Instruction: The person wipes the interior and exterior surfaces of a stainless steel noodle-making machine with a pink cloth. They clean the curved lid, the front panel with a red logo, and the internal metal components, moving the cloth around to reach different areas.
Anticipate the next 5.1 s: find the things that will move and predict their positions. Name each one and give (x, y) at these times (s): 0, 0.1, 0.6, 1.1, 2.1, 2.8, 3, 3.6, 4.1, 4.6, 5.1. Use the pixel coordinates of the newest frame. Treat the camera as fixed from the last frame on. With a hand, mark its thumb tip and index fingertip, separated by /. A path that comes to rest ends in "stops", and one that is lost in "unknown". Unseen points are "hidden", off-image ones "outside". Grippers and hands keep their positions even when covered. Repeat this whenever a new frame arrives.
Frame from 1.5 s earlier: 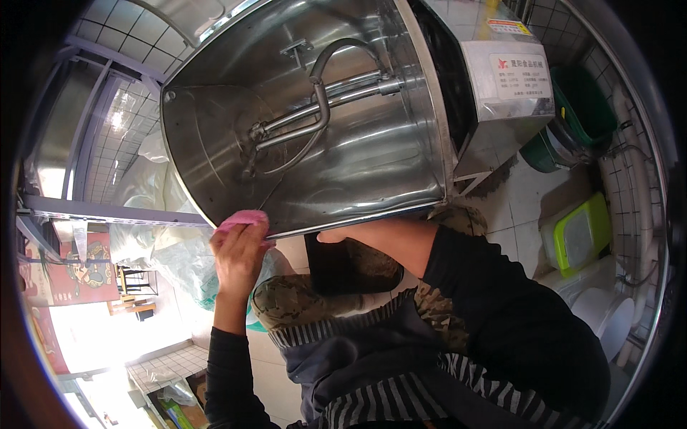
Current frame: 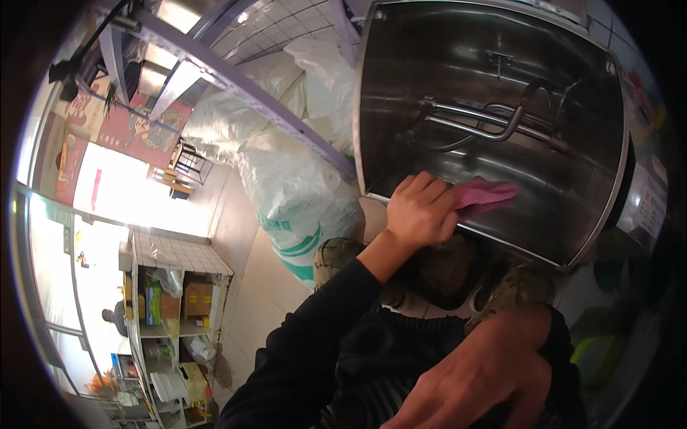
pink cloth: (481, 194) (480, 194) (477, 195) (477, 193) (478, 192) (486, 181) stops
stainless steel mixer tub: (488, 129) (490, 129) (489, 125) (490, 129) (492, 128) (490, 109) stops
left hand: (448, 210)/(446, 204) (446, 211)/(444, 205) (449, 207)/(445, 202) (454, 225)/(452, 212) (443, 227)/(462, 208) (440, 181)/(463, 176) stops

